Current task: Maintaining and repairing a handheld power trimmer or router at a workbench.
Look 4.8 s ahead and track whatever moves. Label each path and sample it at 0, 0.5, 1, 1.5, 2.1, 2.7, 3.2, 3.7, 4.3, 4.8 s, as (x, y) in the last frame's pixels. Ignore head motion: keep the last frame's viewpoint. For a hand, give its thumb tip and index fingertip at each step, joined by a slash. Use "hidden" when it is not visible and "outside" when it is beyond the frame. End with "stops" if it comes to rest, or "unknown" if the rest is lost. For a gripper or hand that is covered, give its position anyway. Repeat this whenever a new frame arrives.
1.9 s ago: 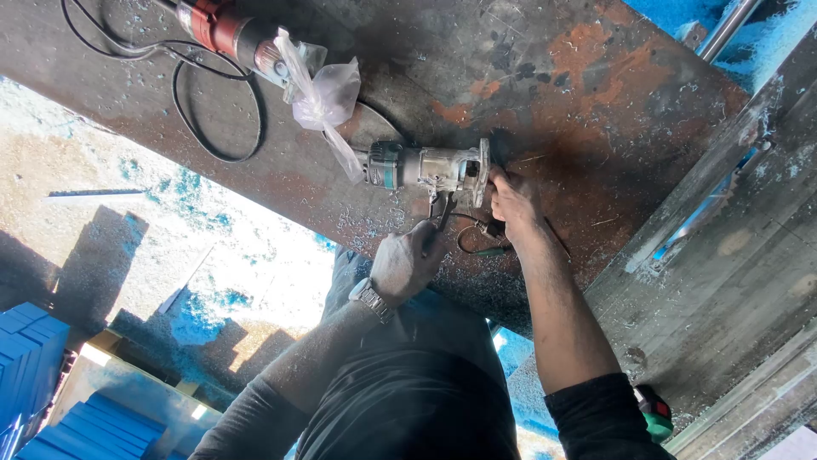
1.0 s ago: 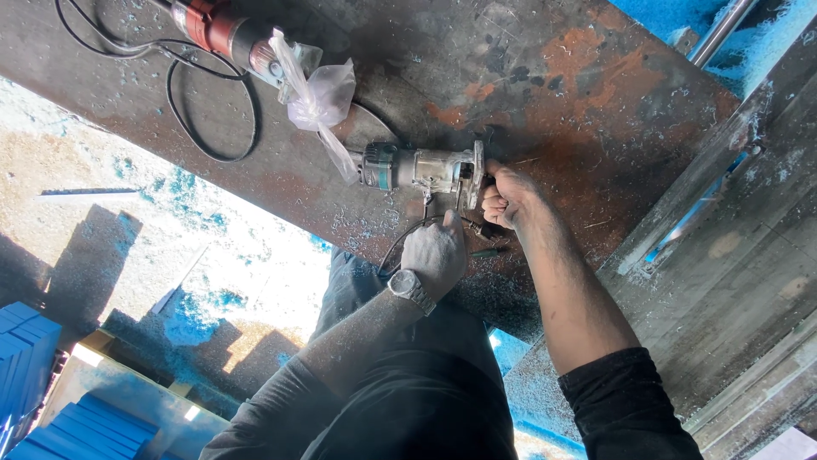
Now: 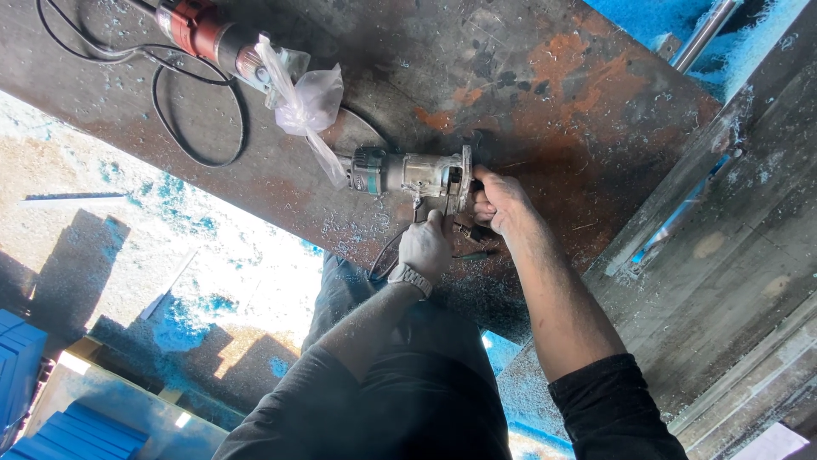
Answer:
teal and silver trim router: (411, 174) (420, 170) (420, 170) (420, 170) (425, 143) (422, 132) (428, 127) (432, 132) (434, 127) (423, 105)
small steel wrench: (447, 204) (451, 203) (462, 164) (465, 131) (466, 115) (467, 89) (472, 84) (474, 86) (476, 84) (467, 64)
dark open-end wrench: hidden (501, 161) (507, 216) (483, 218) (483, 176) (484, 160) (478, 149) (484, 79) (496, 126) (480, 130)
left hand: (451, 220)/(441, 233) (457, 217)/(448, 230) (481, 165)/(466, 159) (478, 106)/(471, 101) (467, 106)/(474, 77) (432, 180)/(467, 102) (430, 155)/(470, 98) (426, 154)/(468, 106) (423, 153)/(469, 102) (437, 111)/(465, 85)
right hand: (473, 171)/(478, 185) (500, 171)/(519, 196) (517, 243)/(496, 248) (494, 245)/(483, 240) (485, 195)/(490, 191) (487, 175)/(492, 176) (483, 161)/(489, 159) (481, 78)/(485, 88) (497, 124)/(496, 123) (481, 134)/(479, 127)

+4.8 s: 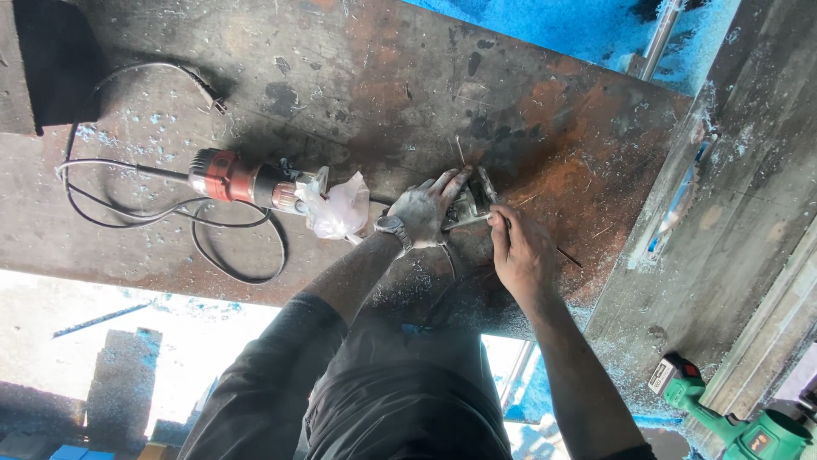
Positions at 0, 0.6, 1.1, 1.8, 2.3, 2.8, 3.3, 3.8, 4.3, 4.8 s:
teal and silver trim router: (438, 210) (442, 200) (442, 200) (443, 209) (440, 210) (438, 213) (438, 218) (437, 230) (439, 242) (444, 262)
dark open-end wrench: (493, 213) (513, 183) (496, 176) (503, 163) (497, 209) (495, 182) (489, 184) (486, 191) (487, 191) (502, 253)
left hand: (445, 201)/(466, 174) (440, 228)/(460, 164) (443, 228)/(463, 166) (442, 215)/(467, 176) (443, 233)/(468, 174) (455, 229)/(468, 196) (484, 238)/(472, 167) (487, 225)/(476, 196) (493, 228)/(483, 210) (506, 275)/(500, 265)
right hand: (495, 218)/(491, 210) (528, 177)/(518, 176) (498, 173)/(495, 175) (507, 149)/(499, 155) (508, 217)/(502, 210) (495, 176)/(494, 176) (494, 177)/(492, 184) (489, 184)/(491, 191) (487, 182)/(494, 194) (508, 249)/(503, 248)

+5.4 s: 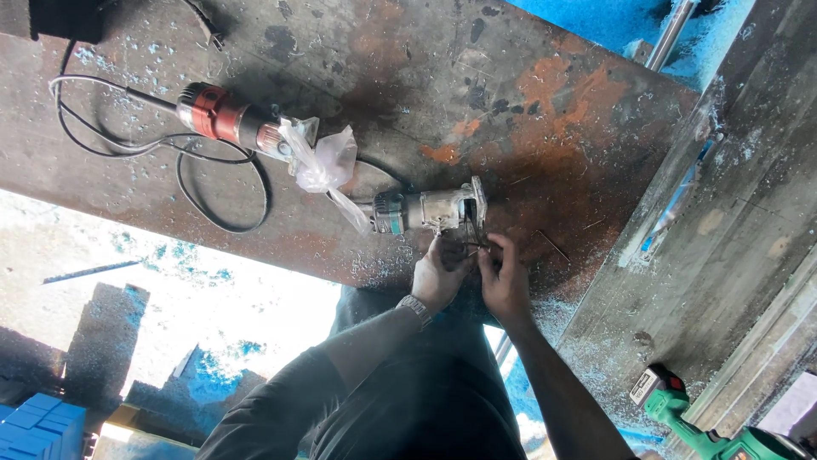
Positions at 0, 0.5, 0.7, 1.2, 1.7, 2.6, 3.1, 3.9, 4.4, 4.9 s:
small steel wrench: (465, 226) (462, 239) (462, 240) (460, 244) (460, 249) (472, 238) (471, 236) (470, 238) (464, 234) (457, 231)
dark open-end wrench: (481, 244) (473, 247) (474, 247) (474, 250) (471, 257) (483, 243) (485, 241) (476, 241) (471, 237) (465, 233)
left hand: (471, 260)/(458, 250) (466, 266)/(467, 261) (463, 265)/(464, 260) (464, 268)/(459, 268) (469, 265)/(464, 265) (488, 243)/(485, 253) (483, 243)/(481, 252) (473, 254)/(463, 258) (467, 250)/(465, 248) (462, 248)/(461, 245)
right hand: (480, 253)/(485, 237) (475, 253)/(480, 266) (474, 256)/(480, 266) (474, 277)/(476, 257) (473, 273)/(473, 277) (490, 272)/(488, 269) (486, 265)/(488, 261) (482, 252)/(476, 253) (470, 276)/(474, 246) (467, 286)/(464, 256)

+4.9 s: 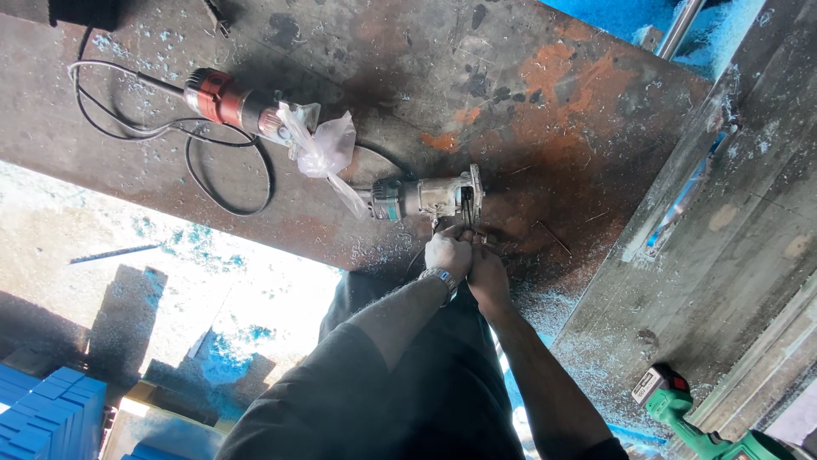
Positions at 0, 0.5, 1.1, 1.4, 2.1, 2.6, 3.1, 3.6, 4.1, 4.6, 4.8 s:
teal and silver trim router: (425, 198) (425, 198) (425, 198) (425, 198) (425, 198) (425, 198) (425, 198) (425, 198) (425, 198) (464, 213) (468, 213)
small steel wrench: (465, 218) (461, 218) (461, 216) (457, 216) (453, 209) (455, 208) (457, 209) (458, 210) (451, 244) (474, 149) (449, 149)
left hand: (469, 236)/(468, 233) (466, 239)/(468, 234) (468, 246)/(454, 229) (445, 219)/(458, 241) (440, 215)/(455, 241) (440, 214)/(456, 244) (442, 214)/(457, 245) (446, 216)/(458, 240) (478, 257)/(462, 267) (457, 171)/(441, 162) (474, 219)/(463, 176)
right hand: (474, 276)/(472, 245) (468, 269)/(467, 271) (468, 269)/(467, 264) (474, 269)/(472, 247) (472, 268)/(464, 247) (471, 239)/(463, 247) (473, 237)/(464, 249) (475, 241)/(464, 246) (472, 259)/(468, 259) (470, 247)/(457, 262) (472, 249)/(453, 266)

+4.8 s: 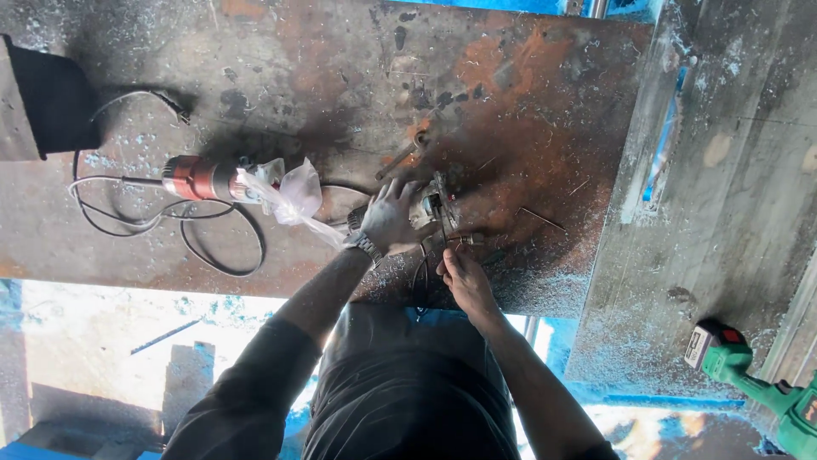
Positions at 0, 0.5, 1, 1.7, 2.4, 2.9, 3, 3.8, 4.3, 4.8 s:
teal and silver trim router: (402, 212) (405, 216) (401, 231) (391, 320) (406, 342) (416, 369) (413, 372) (422, 373) (420, 381) (430, 376)
dark open-end wrench: (443, 231) (437, 242) (437, 265) hidden hidden hidden hidden hidden hidden hidden
black hex key: (543, 217) (543, 217) (543, 217) (543, 217) (543, 217) (512, 202) (510, 211) (471, 372) (457, 384) (470, 335)
left hand: (438, 220)/(420, 183) (440, 239)/(424, 187) (428, 261)/(406, 203) (415, 371)/(381, 295) (443, 405)/(426, 328) (435, 431)/(425, 341) (432, 437)/(425, 342) (428, 453)/(423, 360) outside/(415, 386) (429, 446)/(434, 364)
right hand: (449, 249)/(437, 270) (442, 258)/(425, 277) (444, 290)/(435, 315) (476, 377)/(480, 415) (523, 257)/(521, 268) (510, 215)/(517, 201) (508, 218)/(515, 209) (457, 395)/(446, 389) (442, 407)/(438, 408) (463, 410)/(448, 417)

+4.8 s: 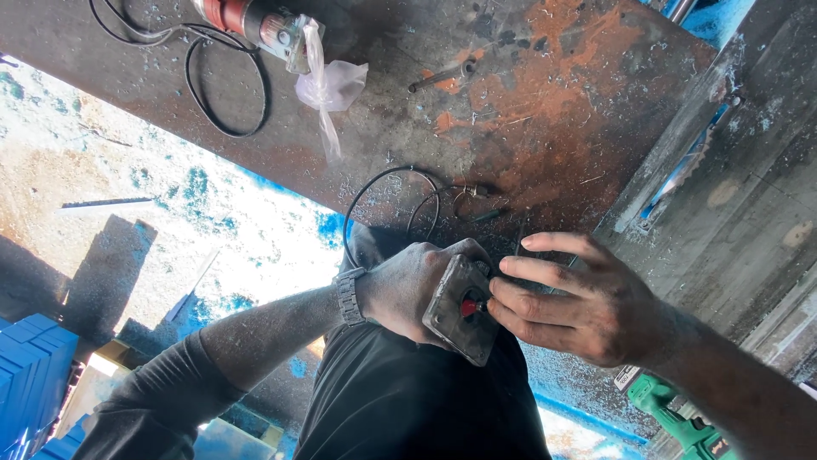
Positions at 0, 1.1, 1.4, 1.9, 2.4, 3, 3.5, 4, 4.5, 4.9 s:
teal and silver trim router: (438, 304) (452, 279) (457, 267) (437, 250) (439, 258) (432, 253) stops
dark open-end wrench: hidden hidden hidden (522, 287) (522, 287) (499, 262) (503, 270) (504, 277) (495, 269) (493, 270)
black hex key: (514, 259) (568, 281) (596, 321) (551, 258) (563, 273) hidden hidden hidden hidden hidden
left hand: (454, 346)/(483, 268) (483, 316)/(484, 235) (488, 303)/(480, 229) (494, 256)/(470, 213) (495, 263)/(471, 212) (453, 200)/(480, 187) (477, 255)/(480, 193) (475, 257)/(490, 189) (474, 266)/(461, 196) (470, 255)/(449, 204)
right hand: (509, 314)/(494, 315) (518, 284)/(516, 293) (518, 272)/(512, 294) (518, 219)/(514, 232) (530, 241)/(523, 246) (507, 278)/(501, 280) (510, 281)/(505, 300) (516, 284)/(513, 310) (506, 278)/(504, 303) (500, 267)/(492, 284)

